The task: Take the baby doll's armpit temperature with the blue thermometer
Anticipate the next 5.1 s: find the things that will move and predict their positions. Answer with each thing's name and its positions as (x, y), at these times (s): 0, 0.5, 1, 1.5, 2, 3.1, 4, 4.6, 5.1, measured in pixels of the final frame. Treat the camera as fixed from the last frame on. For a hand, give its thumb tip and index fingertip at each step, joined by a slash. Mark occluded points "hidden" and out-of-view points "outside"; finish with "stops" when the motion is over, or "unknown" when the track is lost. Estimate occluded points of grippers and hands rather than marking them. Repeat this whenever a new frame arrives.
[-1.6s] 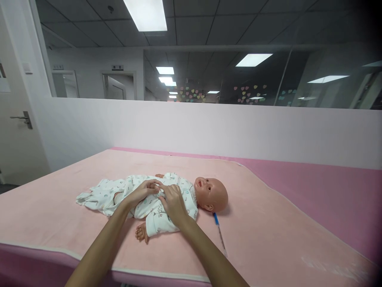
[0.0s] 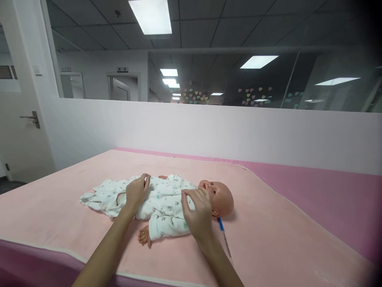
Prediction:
glass thermometer with blue cap: (225, 238) (225, 238) (207, 226) (186, 213) (214, 151) (211, 175) (209, 220) (222, 240) (220, 243)
left hand: (150, 178)/(150, 179) (174, 200)/(176, 202) (177, 229)/(182, 212) (168, 206)/(172, 202) (159, 191)/(161, 183) (171, 193)/(171, 196) stops
right hand: (186, 196)/(183, 197) (236, 266)/(236, 266) unknown

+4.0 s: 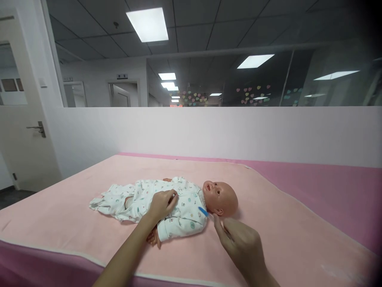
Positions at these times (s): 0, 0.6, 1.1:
glass thermometer with blue cap: (215, 220) (229, 240) (227, 242)
right hand: (220, 220)/(223, 232) (224, 239)/(235, 256) (225, 226)/(240, 246)

